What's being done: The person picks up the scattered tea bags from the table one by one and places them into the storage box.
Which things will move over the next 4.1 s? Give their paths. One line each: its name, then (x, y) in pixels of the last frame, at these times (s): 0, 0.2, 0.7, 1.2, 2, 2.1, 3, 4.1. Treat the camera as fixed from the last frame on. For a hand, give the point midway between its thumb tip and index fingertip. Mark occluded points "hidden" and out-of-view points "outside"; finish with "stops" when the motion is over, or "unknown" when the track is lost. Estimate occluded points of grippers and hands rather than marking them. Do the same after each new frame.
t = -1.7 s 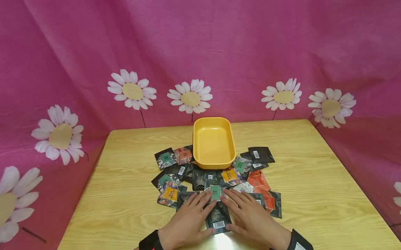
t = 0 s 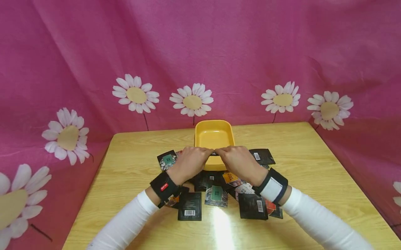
black tea bag with barcode: (214, 153) (212, 141) (208, 128) (208, 129) (209, 139) stops
black tea bag with barcode: (190, 206) (190, 206) (190, 206) (190, 206) (190, 206) (190, 206) (190, 207) (199, 191)
left hand: (213, 151) (212, 140) (208, 129) (209, 128) (211, 130) (208, 137) (194, 209) (198, 188)
right hand: (221, 153) (218, 142) (214, 129) (215, 129) (217, 134) (217, 139) (197, 209) (211, 190)

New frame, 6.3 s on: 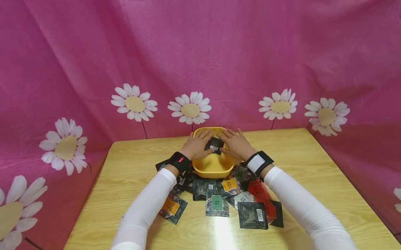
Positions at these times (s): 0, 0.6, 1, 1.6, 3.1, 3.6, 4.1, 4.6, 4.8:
green-label tea bag: (217, 205) (217, 205) (217, 205) (216, 207) (214, 182) (212, 149) (209, 135) (207, 137) (208, 140)
left hand: (216, 140) (214, 175) (217, 206) (217, 206) (213, 178) (210, 150) (208, 136) stops
right hand: (220, 141) (221, 172) (222, 202) (220, 205) (221, 179) (217, 151) (214, 136) (214, 137) (212, 139)

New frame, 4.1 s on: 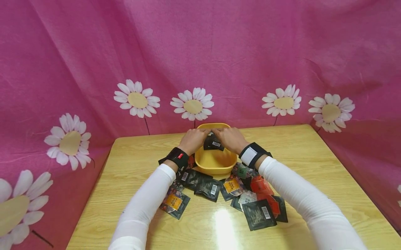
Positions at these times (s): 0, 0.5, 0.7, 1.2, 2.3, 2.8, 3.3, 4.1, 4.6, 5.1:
green-label tea bag: (212, 132) (210, 134) (210, 137) (213, 141) stops
black tea bag with barcode: (207, 188) (207, 188) (207, 188) (207, 188) (207, 188) (208, 191) (207, 186) (213, 168) (216, 138) (216, 134)
left hand: (211, 133) (210, 134) (212, 134) (211, 135) (211, 190) (210, 190) (210, 188) (211, 164) (215, 139) (217, 133)
right hand: (217, 133) (216, 134) (215, 136) (215, 137) (213, 191) (213, 191) (214, 191) (217, 165) (220, 139) (221, 133)

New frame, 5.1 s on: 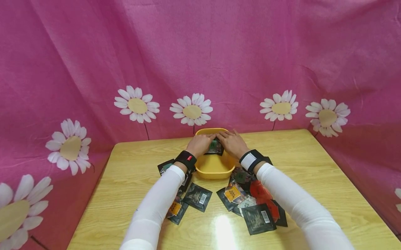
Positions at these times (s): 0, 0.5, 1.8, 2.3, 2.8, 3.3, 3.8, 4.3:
black tea bag with barcode: (215, 138) (215, 145) stops
black tea bag with barcode: (197, 197) (197, 197) (197, 197) (199, 198) (200, 196) (205, 166) (209, 151) (209, 157)
left hand: (215, 137) (216, 141) (200, 196) (199, 196) (199, 194) (204, 164) (209, 150) (211, 154)
right hand: (220, 137) (219, 141) (202, 196) (204, 198) (210, 195) (211, 164) (216, 151) (214, 154)

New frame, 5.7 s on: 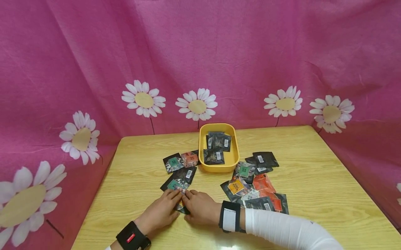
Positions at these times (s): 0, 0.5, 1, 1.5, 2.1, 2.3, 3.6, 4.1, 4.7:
orange-label tea bag: (182, 204) (183, 199) (187, 188) (207, 152) (221, 144) (219, 152) (221, 159) stops
left hand: (184, 198) (186, 195) (188, 187) (208, 153) (222, 145) (223, 148) (237, 192) (237, 188) (232, 183)
right hand: (186, 202) (190, 197) (195, 185) (214, 152) (226, 144) (225, 148) (240, 193) (239, 191) (241, 186)

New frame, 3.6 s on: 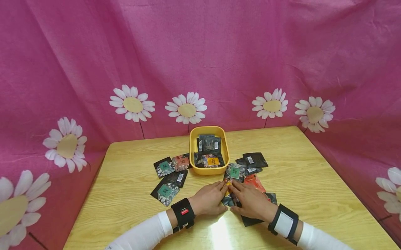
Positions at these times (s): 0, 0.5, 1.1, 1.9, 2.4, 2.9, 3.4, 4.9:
orange-label tea bag: (229, 187) (228, 188) (227, 185) (214, 153) (209, 150) (208, 157) (207, 160) (207, 160)
left hand: (229, 193) (228, 189) (224, 184) (211, 152) (209, 148) (209, 156) (200, 158) (170, 194)
right hand: (232, 194) (230, 192) (232, 187) (217, 154) (215, 149) (214, 153) (203, 157) (172, 195)

